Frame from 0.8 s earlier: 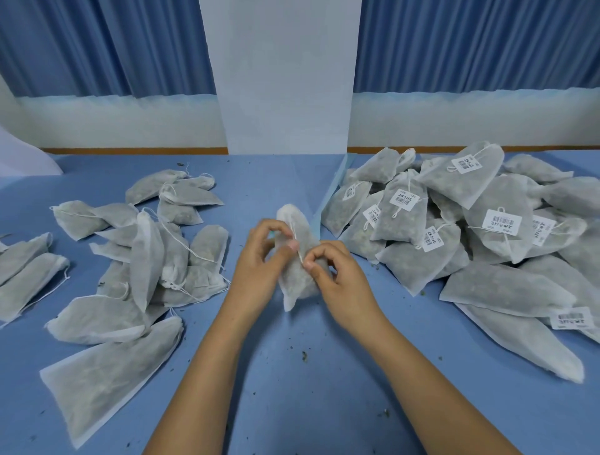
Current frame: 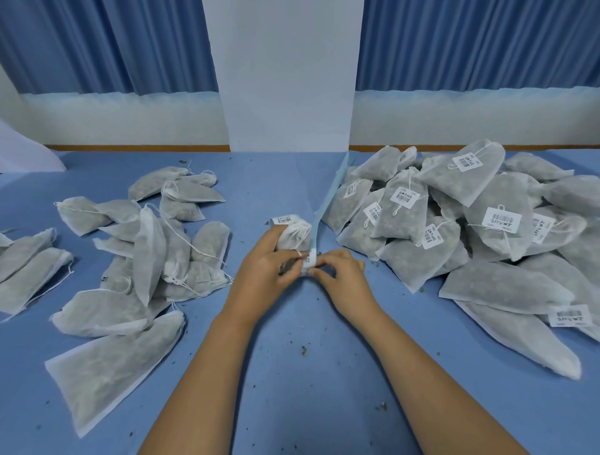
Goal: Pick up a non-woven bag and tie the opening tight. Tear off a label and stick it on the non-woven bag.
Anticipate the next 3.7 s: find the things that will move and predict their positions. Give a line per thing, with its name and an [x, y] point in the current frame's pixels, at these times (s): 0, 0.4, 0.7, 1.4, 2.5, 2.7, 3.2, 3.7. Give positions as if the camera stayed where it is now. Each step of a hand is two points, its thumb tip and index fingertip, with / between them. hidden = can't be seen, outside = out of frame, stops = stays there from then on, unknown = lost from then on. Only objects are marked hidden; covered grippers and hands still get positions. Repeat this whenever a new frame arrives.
white non-woven drawstring bag: [292, 246] [294, 252] [261, 239] [302, 292] [308, 321] [310, 320] [321, 273] [430, 268]
small white barcode label: [309, 260] [307, 265] [280, 242] [317, 269] [304, 281] [307, 285] [325, 259] [433, 257]
light blue label backing strip: [311, 238] [310, 240] [300, 251] [292, 237] stops
left hand: [301, 261]/[305, 252] [306, 265]/[302, 263] [270, 239]/[278, 248] [312, 257]/[317, 259] [323, 305]/[337, 273] [317, 275]/[335, 268] [322, 252]/[298, 201] [441, 226]/[422, 216]
right hand: [306, 266]/[305, 262] [305, 267]/[303, 265] [306, 271]/[304, 268] [314, 258]/[317, 254] [301, 279]/[309, 268] [308, 294]/[314, 275] [315, 270]/[316, 261] [444, 243]/[452, 280]

